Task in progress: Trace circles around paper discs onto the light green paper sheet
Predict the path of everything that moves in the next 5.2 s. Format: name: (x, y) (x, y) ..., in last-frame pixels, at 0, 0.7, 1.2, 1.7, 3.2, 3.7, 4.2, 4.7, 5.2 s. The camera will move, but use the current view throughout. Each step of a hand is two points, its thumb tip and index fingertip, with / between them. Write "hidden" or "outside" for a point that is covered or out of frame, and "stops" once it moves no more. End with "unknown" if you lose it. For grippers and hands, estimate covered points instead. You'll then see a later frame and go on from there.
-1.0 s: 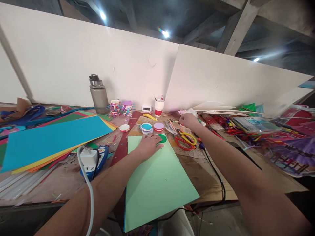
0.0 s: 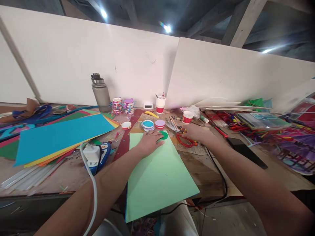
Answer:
yellow-handled scissors: (183, 130) (191, 124) hidden hidden hidden hidden hidden hidden hidden
red-handled scissors: (183, 138) (187, 126) (177, 125) (174, 125) (171, 127) (176, 124) (187, 118) (183, 121) (174, 127)
right hand: (183, 135)/(182, 132) (187, 127)/(191, 124) (177, 126)/(181, 124) (174, 127)/(177, 123) (174, 129)/(175, 126) (178, 126)/(180, 122) (186, 119)/(187, 120) (184, 125)/(187, 124) (177, 129)/(178, 127)

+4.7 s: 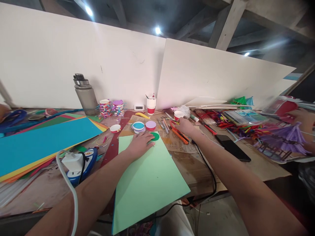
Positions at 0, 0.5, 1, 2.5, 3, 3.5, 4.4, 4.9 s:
red-handled scissors: (174, 122) (166, 127) (163, 128) hidden (169, 127) (169, 127) hidden hidden
right hand: (175, 126)/(178, 124) (168, 130)/(170, 127) (167, 130)/(168, 127) (165, 122)/(166, 122) (130, 122)/(133, 119) (121, 121)/(124, 118) (161, 118)/(158, 122) (161, 122)/(159, 127)

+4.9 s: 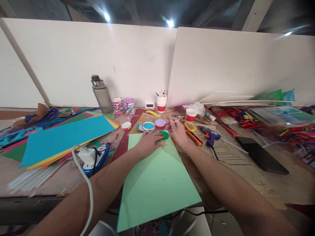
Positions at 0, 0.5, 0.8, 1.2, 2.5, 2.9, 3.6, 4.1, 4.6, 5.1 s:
right hand: (170, 120)/(168, 125) (170, 120)/(169, 125) (168, 123)/(169, 124) (169, 122)/(171, 123) (170, 121)/(170, 125) (168, 123)/(169, 127) (168, 126)/(168, 128) stops

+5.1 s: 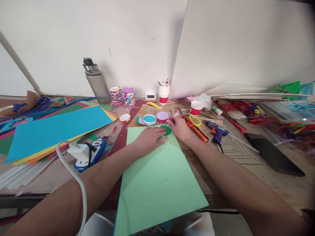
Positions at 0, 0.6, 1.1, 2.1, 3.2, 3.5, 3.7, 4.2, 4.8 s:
white and pink pen: (174, 116) (173, 116) (173, 116) (174, 116) (176, 115) (176, 116) (176, 116) (176, 116) (181, 118)
right hand: (168, 121)/(167, 122) (166, 122)/(165, 123) (167, 121)/(166, 123) (169, 122)/(168, 124) (171, 122)/(171, 124) (171, 121)/(171, 123) (170, 122)/(171, 123) (171, 122)/(172, 124) (174, 120)/(174, 121)

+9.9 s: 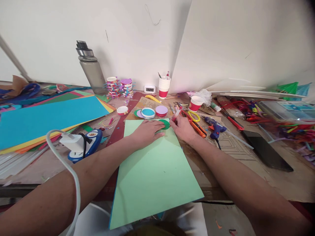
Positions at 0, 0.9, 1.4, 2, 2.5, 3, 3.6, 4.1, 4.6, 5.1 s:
left hand: (165, 133)/(166, 128) (165, 133)/(166, 128) (165, 133)/(166, 128) (165, 133)/(166, 128) (164, 134)/(165, 130) (165, 134)/(166, 128) (166, 134)/(166, 129) (169, 136)/(168, 131) (176, 142)/(170, 132) (175, 141)/(167, 133)
right hand: (171, 121)/(170, 123) (169, 123)/(169, 125) (168, 124)/(168, 126) (166, 124)/(166, 126) (165, 124)/(165, 125) (166, 122)/(167, 124) (170, 118)/(170, 120) (170, 119)/(170, 120) (170, 119)/(170, 120) (171, 115)/(171, 117)

